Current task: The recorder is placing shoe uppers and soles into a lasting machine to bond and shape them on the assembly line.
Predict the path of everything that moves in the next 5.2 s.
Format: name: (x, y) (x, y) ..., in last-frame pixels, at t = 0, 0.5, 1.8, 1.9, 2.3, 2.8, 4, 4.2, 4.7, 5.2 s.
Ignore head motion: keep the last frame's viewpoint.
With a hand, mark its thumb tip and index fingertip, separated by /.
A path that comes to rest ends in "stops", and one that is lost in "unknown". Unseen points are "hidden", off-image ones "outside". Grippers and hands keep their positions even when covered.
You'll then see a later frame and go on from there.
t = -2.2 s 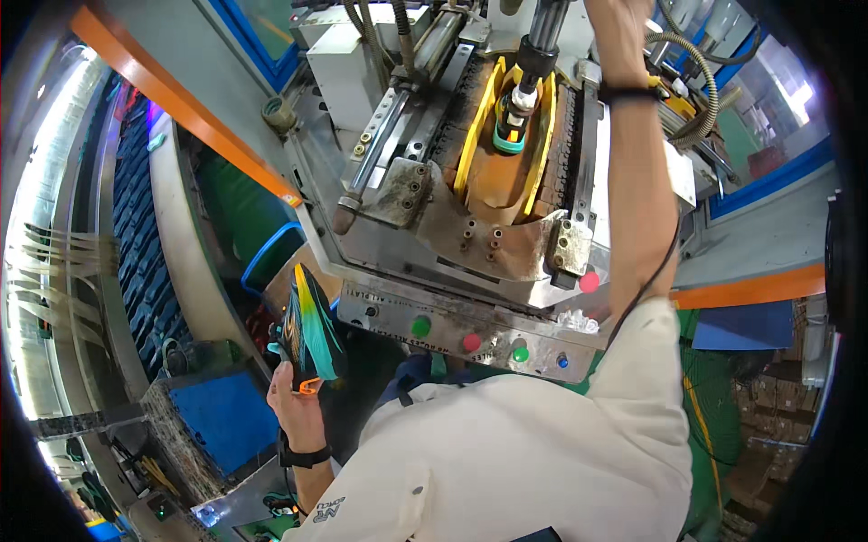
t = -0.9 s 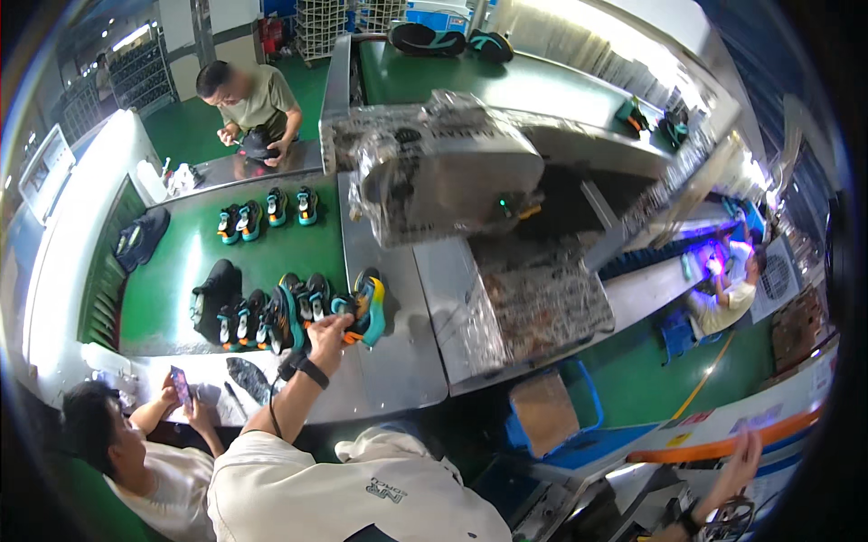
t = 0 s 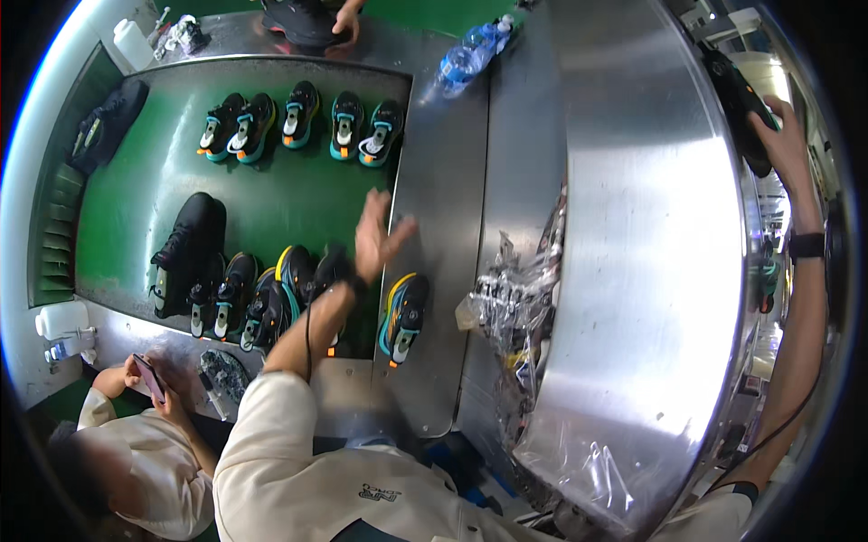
black and teal sneaker: (739, 108) (808, 255) outside outside outside outside hidden hidden hidden hidden
black and teal sneaker: hidden hidden outside outside outside outside (415, 352) (421, 250) (425, 153) hidden
black and teal sneaker: (708, 55) (708, 55) (708, 55) (708, 55) (708, 55) (708, 55) (708, 55) (708, 55) (694, 48) (786, 407)
left hand: (409, 229)/(386, 196) (408, 335)/(392, 300) outside outside outside outside (391, 334)/(388, 336) (405, 245)/(397, 250) (434, 182)/(415, 162) (522, 472)/(517, 472)

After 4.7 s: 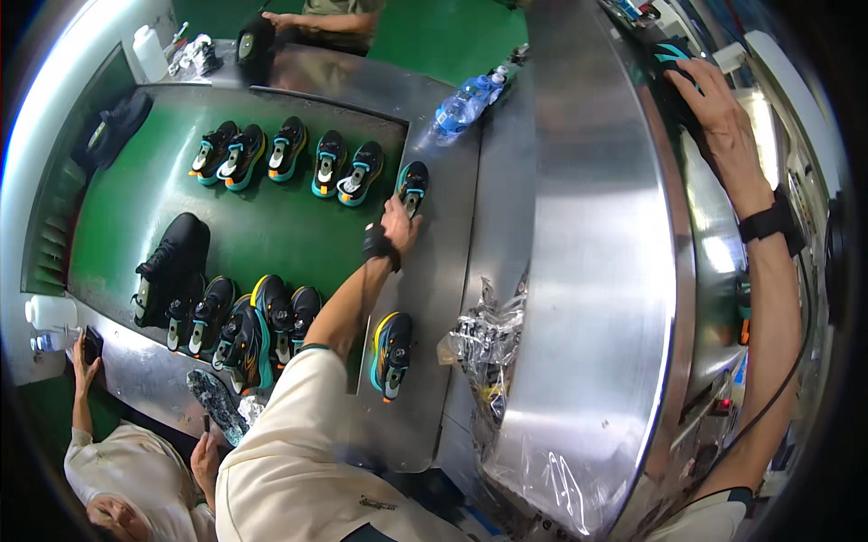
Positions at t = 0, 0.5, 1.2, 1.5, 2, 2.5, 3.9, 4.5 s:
black and teal sneaker: (411, 190) hidden hidden hidden hidden hidden hidden (377, 255)
black and teal sneaker: (667, 70) (782, 424) outside outside hidden outside hidden hidden
black and teal sneaker: hidden hidden hidden outside outside outside (414, 437) (398, 449)
black and teal sneaker: (391, 354) (391, 354) (391, 354) (391, 354) (391, 354) (391, 354) (391, 354) (369, 379)
left hand: (419, 218)/(401, 198) (495, 506)/(491, 507) outside outside outside outside (410, 429)/(396, 418) (379, 425)/(360, 387)

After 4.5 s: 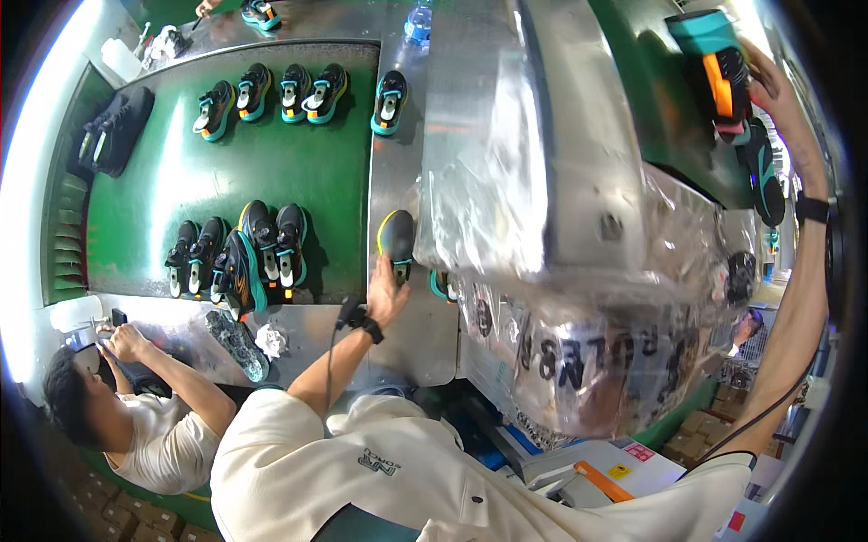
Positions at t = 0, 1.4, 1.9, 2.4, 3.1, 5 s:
black and teal sneaker: (711, 68) outside outside outside outside hidden
black and teal sneaker: (762, 169) hidden hidden hidden hidden (739, 103)
black and teal sneaker: (395, 245) hidden hidden hidden (401, 341) (401, 341)
left hand: (409, 286)/(386, 249) outside outside outside outside (384, 226)/(398, 216)
right hand: (751, 82)/(740, 43) outside outside outside outside/(479, 541) unknown

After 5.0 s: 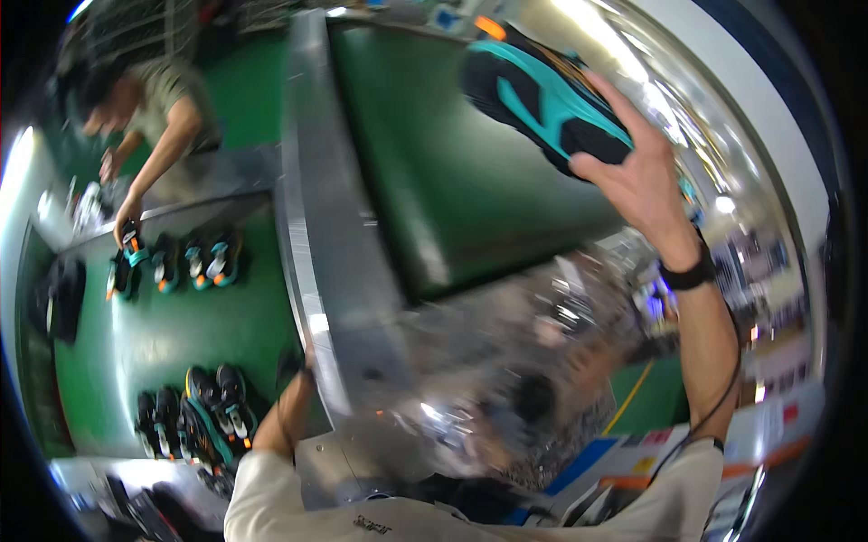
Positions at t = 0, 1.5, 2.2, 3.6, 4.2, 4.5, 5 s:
black and teal sneaker: hidden outside outside (329, 387) (325, 384) (333, 423) (333, 423)
black and teal sneaker: (545, 102) hidden outside hidden hidden hidden hidden
black and teal sneaker: hidden hidden hidden (542, 100) (478, 91) (662, 191) outside
left hand: (326, 328)/(333, 316) outside outside (347, 406)/(330, 399) (344, 416)/(318, 395) (377, 450)/(361, 429) outside/(651, 536)

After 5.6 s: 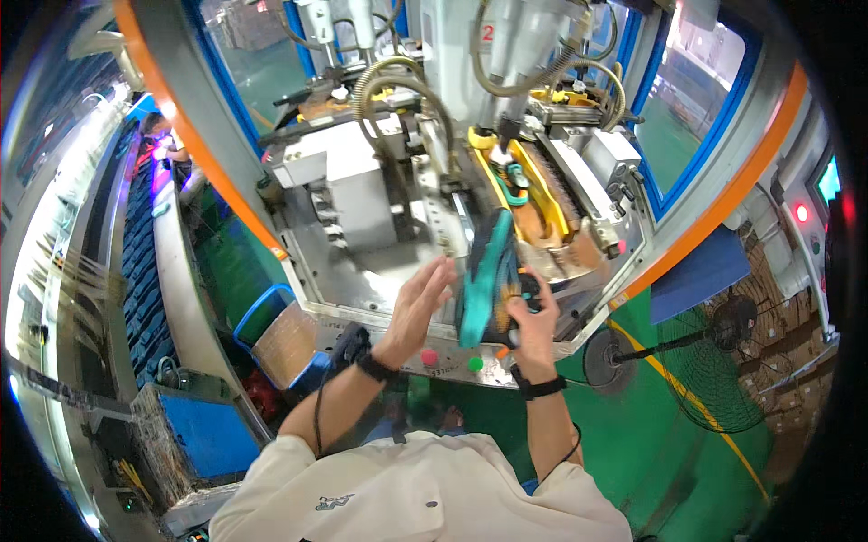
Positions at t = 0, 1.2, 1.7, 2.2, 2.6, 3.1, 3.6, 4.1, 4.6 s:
black and teal sneaker: (513, 180) (250, 244) (252, 417) outside outside outside hidden hidden hidden
black and teal sneaker: (491, 282) (468, 175) (446, 160) hidden hidden hidden hidden hidden hidden
black and teal sneaker: hidden hidden hidden hidden (40, 331) (40, 331) (40, 331) (39, 339) (44, 361)
left hand: (440, 268)/(449, 260) (231, 324)/(238, 318) (292, 448)/(296, 446) outside outside outside outside unknown
right hand: (507, 299)/(521, 271) (465, 153)/(474, 147) (381, 324)/(376, 322) (226, 298)/(223, 293) unknown

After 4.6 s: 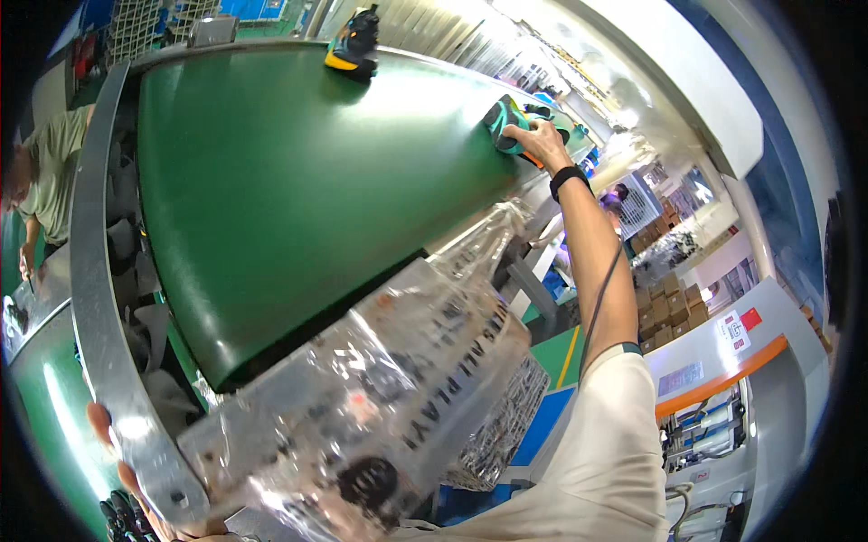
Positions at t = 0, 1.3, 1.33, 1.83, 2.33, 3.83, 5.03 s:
black and teal sneaker: hidden outside outside (621, 530) (640, 525) (231, 463) hidden
black and teal sneaker: (517, 130) outside outside outside (602, 538) hidden hidden
black and teal sneaker: (354, 43) (354, 43) (354, 43) (354, 43) (354, 43) (354, 43) (640, 254)
left hand: (168, 396)/(91, 322) outside outside (608, 539)/(609, 530) (611, 519)/(611, 516) (218, 443)/(223, 450) (394, 498)/(396, 498)
right hand: (506, 132)/(528, 131) outside outside outside (618, 536)/outside (625, 321)/(629, 308) (627, 260)/(642, 199)

